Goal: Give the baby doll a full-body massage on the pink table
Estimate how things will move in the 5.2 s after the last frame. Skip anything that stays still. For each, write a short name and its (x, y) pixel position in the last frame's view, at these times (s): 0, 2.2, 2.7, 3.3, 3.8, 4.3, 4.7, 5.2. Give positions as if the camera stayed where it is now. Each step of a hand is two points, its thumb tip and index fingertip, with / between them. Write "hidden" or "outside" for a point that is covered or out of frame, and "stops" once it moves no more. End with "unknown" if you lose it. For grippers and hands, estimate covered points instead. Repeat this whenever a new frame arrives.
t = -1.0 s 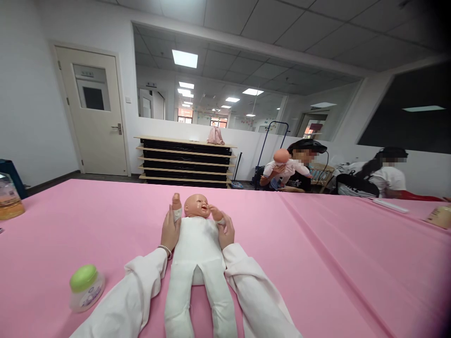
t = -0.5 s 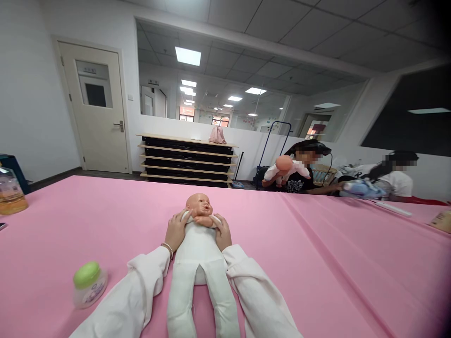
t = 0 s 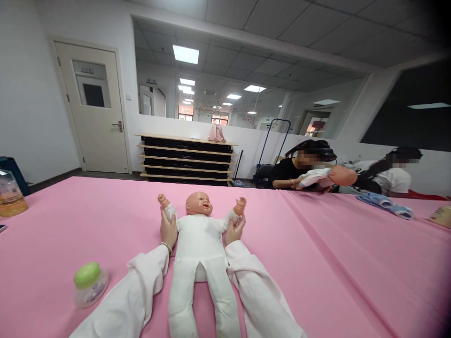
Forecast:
left hand: (174, 214)/(161, 206) (183, 215)/(176, 203) (185, 218)/(185, 206) (181, 215)/(173, 202) (186, 220)/(192, 209) (173, 215)/(161, 208) (181, 216)/(176, 203) (181, 218)/(180, 206)
right hand: (229, 217)/(235, 208) (223, 221)/(222, 210) (216, 222)/(210, 214) (220, 222)/(217, 212) (214, 224)/(207, 218) unknown

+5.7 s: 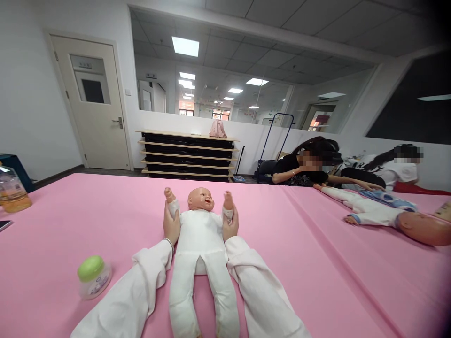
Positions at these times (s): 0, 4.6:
left hand: (177, 211)/(167, 200) (147, 212)/(140, 208)

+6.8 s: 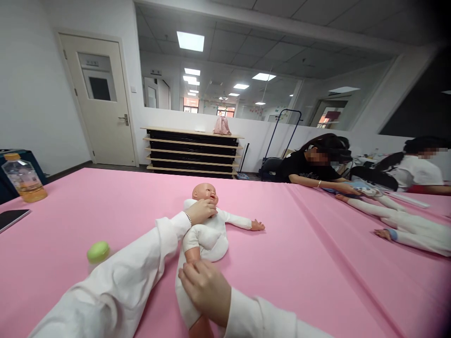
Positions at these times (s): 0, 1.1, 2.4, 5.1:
left hand: (214, 213)/(215, 216) (176, 187)/(176, 179) (174, 188)/(172, 182) unknown
right hand: (187, 272)/(184, 271) (271, 297)/(264, 292) (258, 276)/(244, 266) (257, 208)/(254, 205)

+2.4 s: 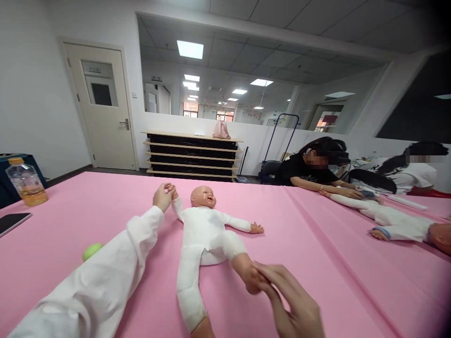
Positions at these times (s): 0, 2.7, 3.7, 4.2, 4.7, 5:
right hand: (255, 275)/(241, 265) (256, 210)/(252, 207) (230, 196)/(229, 191) (254, 223)/(252, 222) (237, 193)/(236, 190) (198, 210)/(198, 204)

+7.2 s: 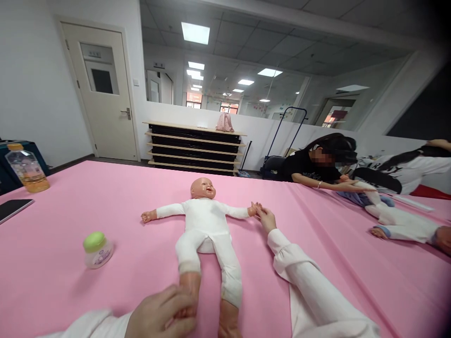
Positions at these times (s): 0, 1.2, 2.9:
left hand: (193, 313)/(200, 312) (203, 330)/(210, 317) outside/(193, 321)
right hand: (254, 203)/(254, 206) (253, 202)/(255, 205) (258, 221)/(259, 215)

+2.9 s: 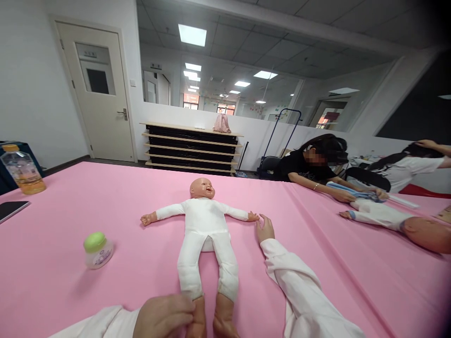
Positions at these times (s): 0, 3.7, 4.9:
baby doll with white cloth body: (206, 231) (201, 229) (201, 221)
left hand: outside/(195, 316) (246, 213)/(246, 214) (153, 205)/(149, 202)

